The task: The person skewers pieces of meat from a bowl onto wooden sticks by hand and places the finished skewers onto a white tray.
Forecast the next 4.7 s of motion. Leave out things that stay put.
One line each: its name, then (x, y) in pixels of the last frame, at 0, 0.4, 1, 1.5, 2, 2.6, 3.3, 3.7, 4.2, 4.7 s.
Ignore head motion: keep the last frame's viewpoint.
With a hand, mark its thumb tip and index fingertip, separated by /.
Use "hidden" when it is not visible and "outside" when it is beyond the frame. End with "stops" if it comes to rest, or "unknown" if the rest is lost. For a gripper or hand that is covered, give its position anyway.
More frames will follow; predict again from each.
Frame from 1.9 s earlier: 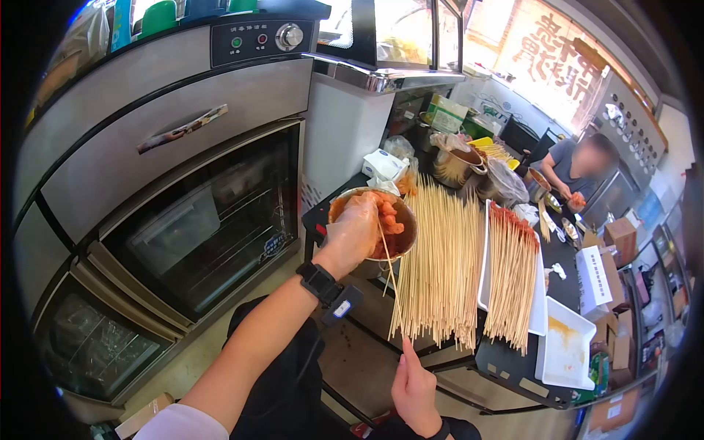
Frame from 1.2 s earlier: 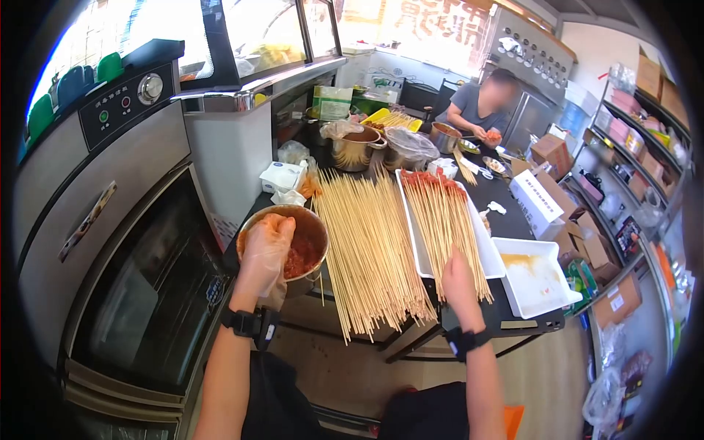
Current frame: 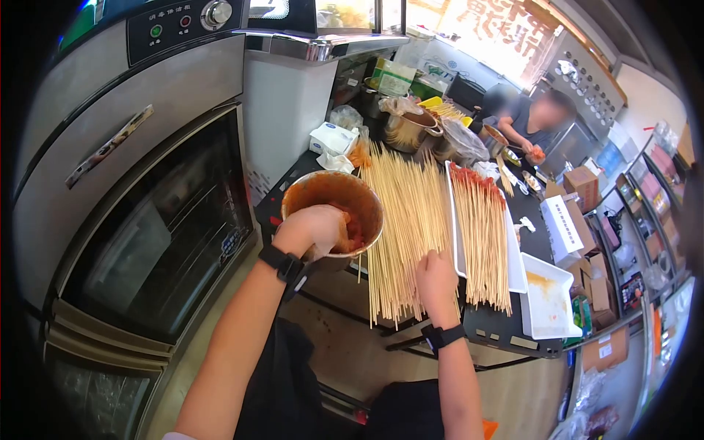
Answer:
wooden skewer: hidden (450, 238) (450, 220) (441, 213) (440, 212) (419, 214) (407, 215) (384, 237) (383, 244) (386, 251)
handful of marinated meat pieces: hidden hidden (322, 183) (331, 207) (328, 198) (335, 191) (333, 186) (333, 187) (324, 185) (326, 186)
left hand: (352, 240)/(342, 232) (323, 207)/(328, 206) (329, 194)/(334, 188) (316, 228)/(319, 221) (320, 172)/(336, 177) (324, 176)/(336, 174) (323, 171)/(332, 170) (330, 170)/(341, 168) (318, 166)/(329, 161) (322, 161)/(333, 163)
right hand: (426, 259)/(429, 264) (444, 304)/(441, 306) (447, 299)/(450, 283) (443, 295)/(443, 285) (432, 294)/(432, 283) (414, 296)/(406, 287) (404, 305)/(396, 306) (405, 310)/(397, 307) (422, 317)/(421, 299) (426, 319)/(423, 301)

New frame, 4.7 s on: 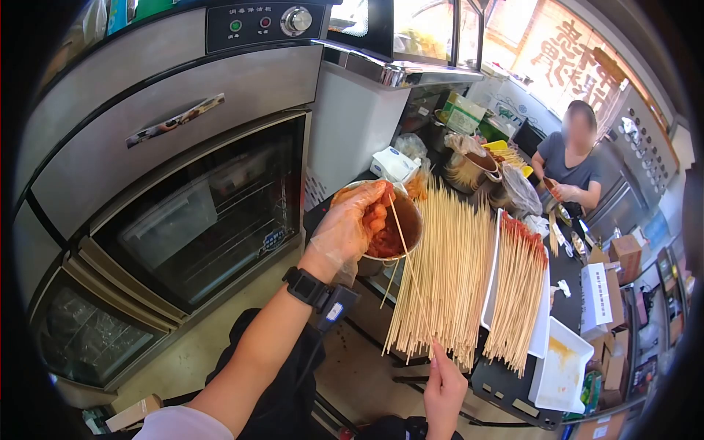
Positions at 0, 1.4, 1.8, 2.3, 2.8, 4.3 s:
wooden skewer: (418, 286) (404, 286) (403, 287) (402, 284) (402, 288) hidden
right hand: (437, 361)/(439, 343) (417, 372)/(425, 345) (413, 371)/(419, 345) (411, 371)/(419, 344) (405, 364)/(413, 334) (432, 289)/(433, 285)

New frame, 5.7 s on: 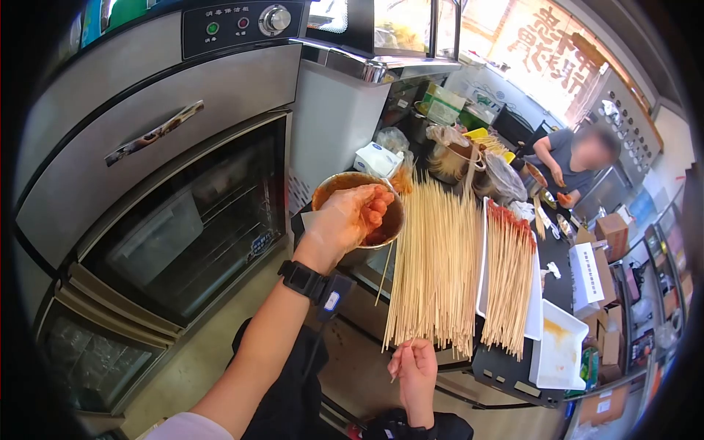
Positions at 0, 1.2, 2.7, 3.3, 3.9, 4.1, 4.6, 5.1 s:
wooden skewer: (449, 262) (401, 281) (399, 283) (402, 285) (400, 285) (398, 283) (398, 280) (468, 282)
right hand: (410, 344)/(407, 346) (424, 372)/(424, 356) (420, 382)/(423, 357) (420, 381)/(425, 356) (416, 382)/(423, 353) (415, 382)/(422, 352) (410, 379)/(417, 349) (454, 367)/(461, 348)

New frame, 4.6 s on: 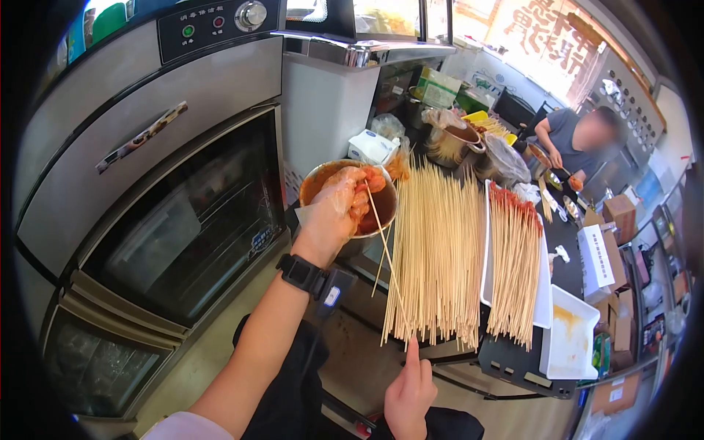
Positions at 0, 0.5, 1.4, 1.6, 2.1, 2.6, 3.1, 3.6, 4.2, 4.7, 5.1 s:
wooden skewer: (393, 269) (468, 268) hidden hidden hidden hidden hidden hidden hidden hidden hidden
wooden skewer: hidden hidden hidden hidden (489, 241) (396, 276) (397, 284) (397, 281) (399, 286) stops
left hand: (362, 174)/(370, 181) (364, 165)/(368, 175) (365, 182)/(375, 179) (367, 177)/(377, 177) (365, 167)/(378, 174) (367, 169)/(374, 173) (362, 164)/(371, 173) (364, 170)/(371, 174) (366, 171)/(375, 177) (368, 172)/(384, 184) (365, 171)/(377, 180)
right hand: (409, 374)/(414, 342) (456, 361)/(462, 340) (465, 278)/(467, 274) (452, 272)/(455, 270) (473, 282)/(479, 277) (405, 355)/(409, 332) (414, 365)/(419, 341) (416, 366)/(418, 344) (418, 370)/(419, 347) (423, 371)/(423, 347) (417, 372)/(417, 349)

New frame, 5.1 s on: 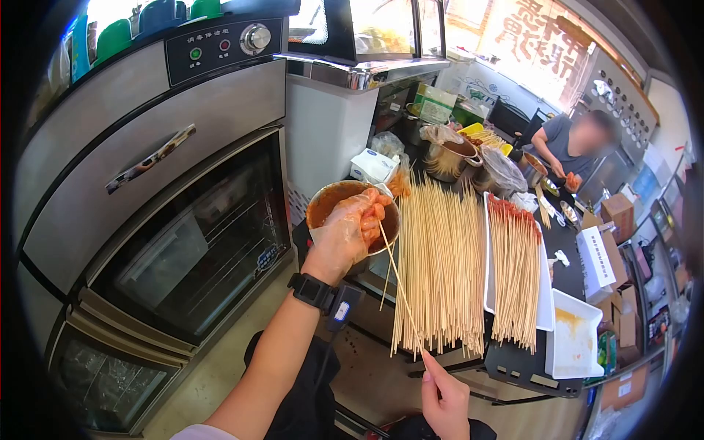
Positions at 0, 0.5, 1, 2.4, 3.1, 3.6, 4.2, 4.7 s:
wooden skewer: (406, 301) (407, 299) (403, 299) (540, 274) hidden hidden hidden hidden
wooden skewer: hidden hidden hidden hidden hidden (487, 252) (512, 344) (529, 297)
handful of marinated meat pieces: (372, 214) (374, 218) (376, 218) (384, 221) (383, 214) (380, 213) (379, 218) (384, 224)
left hand: (371, 192)/(382, 200) (373, 191)/(384, 203) (376, 190)/(390, 206) (376, 196)/(383, 202) (376, 201)/(389, 195) (379, 205)/(385, 197) (381, 202)/(393, 204) (389, 202)/(398, 211)
right hand: (428, 378)/(427, 357) (429, 371)/(429, 351) (420, 368)/(421, 348) (528, 305)/(535, 287) (440, 294)/(443, 294) (470, 310)/(473, 306) (448, 353)/(431, 349) (465, 351)/(463, 336)

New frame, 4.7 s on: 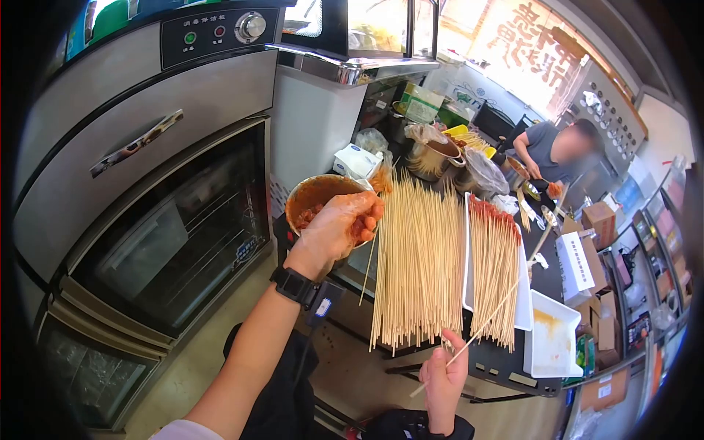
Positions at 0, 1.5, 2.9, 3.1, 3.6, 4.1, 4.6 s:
wooden skewer: (509, 295) (390, 301) (394, 300) (392, 300) (376, 294) (360, 293) (367, 287)
handful of marinated meat pieces: (366, 218) (359, 207) (368, 207) (369, 207) (364, 202) (362, 202) (358, 199)
left hand: (372, 197)/(380, 206) (356, 184)/(366, 201) (372, 190)/(375, 205) (375, 191)/(379, 204) (367, 186)/(372, 200) (364, 186)/(369, 199) (356, 183)/(362, 192)
right hand: (446, 347)/(443, 332) (408, 385)/(408, 366) (416, 385)/(413, 366) (415, 383)/(412, 363) (394, 381)/(396, 357) (376, 371)/(378, 351) (375, 365)/(377, 348)

